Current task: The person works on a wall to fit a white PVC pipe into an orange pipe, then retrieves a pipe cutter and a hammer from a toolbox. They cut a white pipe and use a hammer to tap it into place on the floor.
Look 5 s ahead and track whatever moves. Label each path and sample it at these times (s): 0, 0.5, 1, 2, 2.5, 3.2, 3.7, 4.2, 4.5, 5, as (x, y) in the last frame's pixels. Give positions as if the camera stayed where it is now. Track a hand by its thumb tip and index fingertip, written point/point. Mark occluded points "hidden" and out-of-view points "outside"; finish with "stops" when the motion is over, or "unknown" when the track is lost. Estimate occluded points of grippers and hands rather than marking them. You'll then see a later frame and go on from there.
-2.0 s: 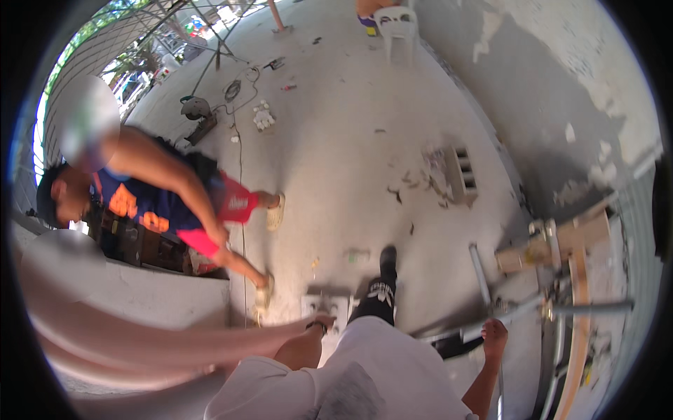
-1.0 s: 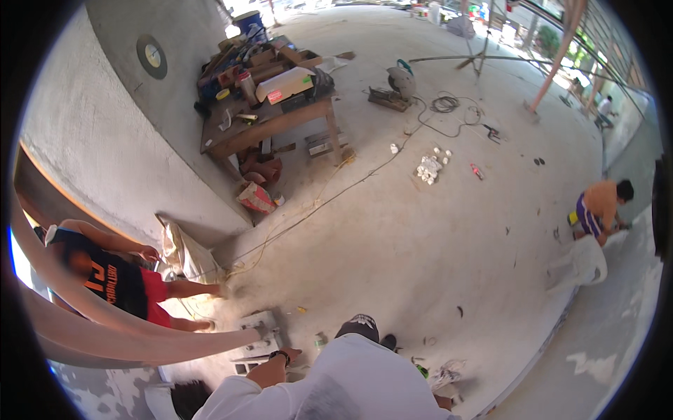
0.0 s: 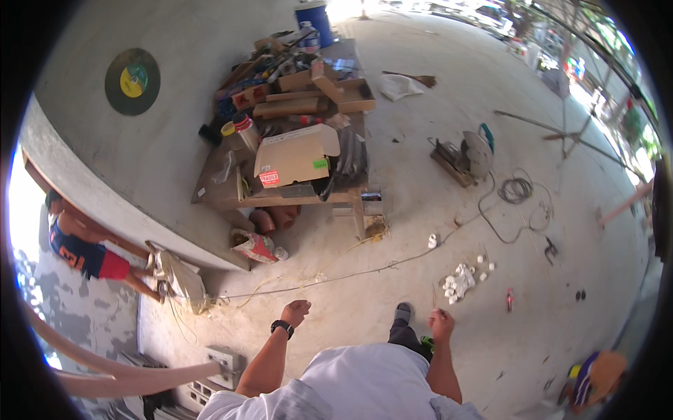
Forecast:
flat cardboard box with red and green stickers: (297, 155) (297, 155) (301, 153) (260, 221) (247, 151) (238, 208) (234, 190) (288, 174) (293, 151) (293, 151)
black tool case with hinged lid: hidden hidden (305, 139) (303, 172) (304, 163) (314, 138) stops
yellow pipe cutter: hidden hidden hidden hidden (302, 168) (297, 170) (279, 137) (380, 104) (411, 108) (451, 84)
left hand: (310, 303)/(308, 302) (261, 229)/(269, 232) (262, 178)/(267, 184) (282, 272)/(281, 270) (246, 196)/(249, 193) (255, 254)/(255, 246) (241, 235)/(244, 230) (293, 186)/(299, 201) (334, 138)/(321, 149) (436, 99)/(438, 101)
right hand: (436, 309)/(434, 311) (434, 229)/(441, 229) (366, 162)/(369, 161) (315, 135)/(321, 140) (297, 134)/(294, 135) (306, 162)/(291, 160) (290, 138)/(285, 137) (378, 105)/(380, 114) (409, 105)/(407, 114) (440, 80)/(443, 85)

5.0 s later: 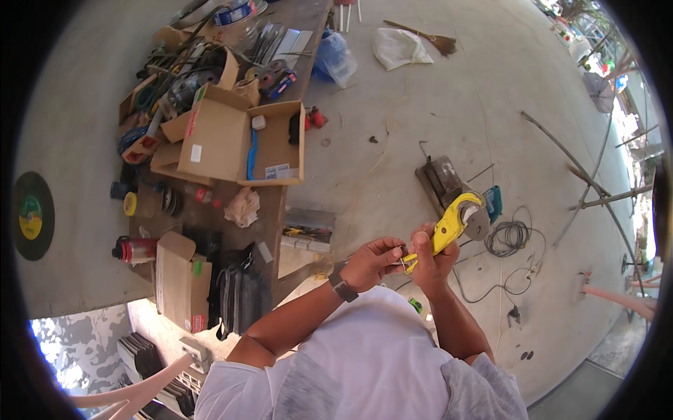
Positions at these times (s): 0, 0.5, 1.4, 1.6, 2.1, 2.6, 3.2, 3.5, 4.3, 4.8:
yellow pipe cutter: (447, 228) (439, 96) (446, 44) (438, 28) (443, 31) (425, 9) (423, 3) (435, 8) outside outside
long white PVC pipe: hidden outside outside outside outside outside outside (360, 16) outside outside
left hand: (396, 250)/(404, 243) (406, 112)/(416, 114) (340, 63)/(337, 69) (344, 50)/(343, 55) outside/(353, 2) outside (363, 19)/(360, 23) (363, 23)/(359, 25) outside outside
right hand: (419, 232)/(420, 245) (427, 84)/(426, 79) (442, 45)/(444, 48) (435, 29)/(436, 31) (438, 30)/(442, 34) (420, 8)/(424, 12) (417, 2)/(423, 6) (430, 6)/(434, 8) outside outside

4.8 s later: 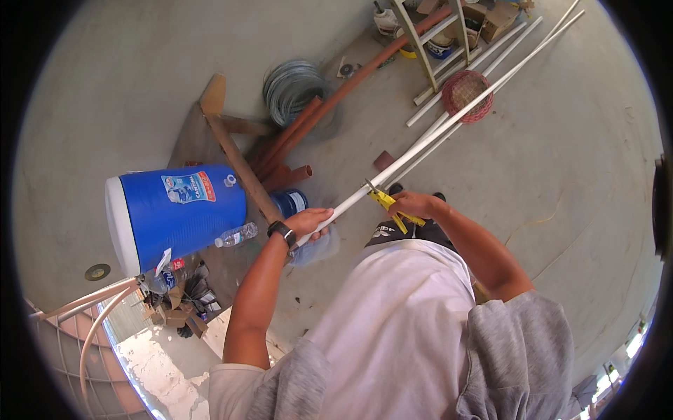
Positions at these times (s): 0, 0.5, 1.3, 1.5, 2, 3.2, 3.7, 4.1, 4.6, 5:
long white PVC pipe: (447, 124) (429, 122) (424, 119) (421, 119) (424, 118) (422, 114) (422, 111) (444, 103) (465, 73) (458, 68)
left hand: (331, 210)/(334, 223) (332, 214)/(336, 229) (337, 217)/(340, 232) (338, 215)/(341, 231) (336, 214)/(340, 229) (332, 209)/(337, 225) (333, 210)/(339, 224) (361, 188)/(351, 196) (379, 177)/(368, 188) (380, 171)/(368, 181)

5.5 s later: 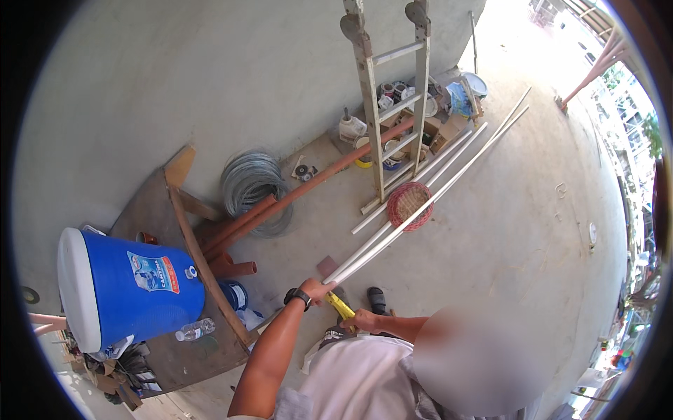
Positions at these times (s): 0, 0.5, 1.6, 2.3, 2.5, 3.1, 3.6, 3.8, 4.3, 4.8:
yellow pipe cutter: (341, 307) (347, 306) (368, 280) (294, 350) (244, 400) outside outside outside outside outside
long white PVC pipe: (431, 202) (452, 195) (450, 204) hidden hidden hidden hidden hidden hidden hidden
short white PVC pipe piece: hidden hidden (330, 291) outside outside outside outside outside outside outside
left hand: (337, 284)/(325, 294) (340, 285)/(325, 293) (350, 292)/(339, 283) (259, 411)/(260, 412) outside outside outside outside outside outside
right hand: (340, 324)/(347, 329) (342, 322)/(349, 328) (377, 291)/(372, 302) (315, 346)/(316, 335) (264, 395)/(271, 392) outside outside outside outside outside

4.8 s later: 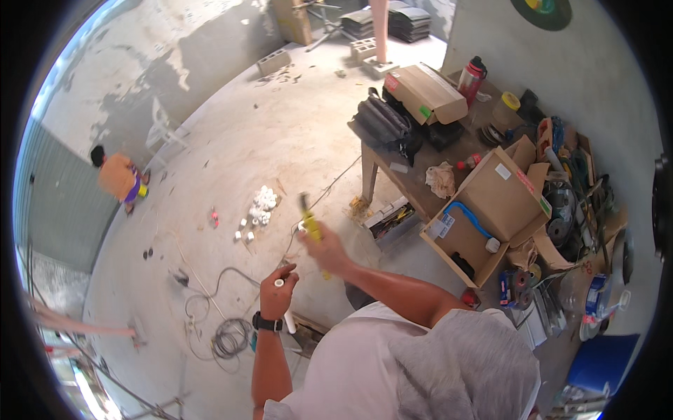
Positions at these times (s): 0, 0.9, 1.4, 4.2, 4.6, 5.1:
yellow pipe cutter: (312, 228) (436, 130) hidden hidden hidden hidden
short white PVC pipe piece: (286, 310) (260, 180) (340, 183) (384, 176) (378, 196) (363, 215)
flat beige hand tool: hidden hidden hidden (384, 224) (390, 244) (392, 242)
left hand: (292, 278)/(292, 270) (273, 184)/(266, 185) (345, 181)/(347, 180) (400, 183)/(406, 172) (385, 196)/(379, 193) (372, 207)/(366, 209)
right hand: (307, 231)/(310, 235) (411, 161)/(416, 160) (322, 198)/(329, 199) (377, 231)/(377, 238) (383, 251)/(382, 256) (375, 243)/(378, 247)

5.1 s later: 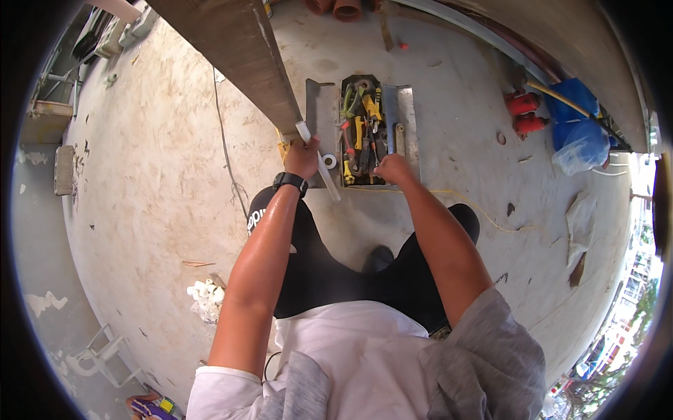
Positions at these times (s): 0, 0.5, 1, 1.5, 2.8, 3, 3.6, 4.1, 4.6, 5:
short white PVC pipe piece: (319, 162) (320, 137) (330, 133) (338, 122) (340, 122) (342, 122) (344, 121) (329, 126) (339, 130) (352, 131)
red-handled hand tool: hidden hidden (376, 155) (388, 151) (389, 146) (389, 146) (389, 146) hidden hidden hidden
left hand: (317, 135)/(310, 148) (337, 136)/(327, 136) (354, 132)/(327, 127) (353, 136)/(329, 130) (356, 133)/(339, 133) (361, 132)/(342, 132) (361, 133)/(342, 133) (342, 127)/(330, 134) (359, 116)/(349, 129) (368, 139)/(358, 135)
right hand: (375, 169)/(383, 168) (363, 157)/(367, 154) (373, 164)/(380, 168) (380, 148)/(382, 155) (346, 181)/(357, 179) (363, 172)/(370, 173) (367, 172)/(372, 175) (362, 169)/(366, 165) (380, 159)/(383, 157) (377, 166)/(383, 166)

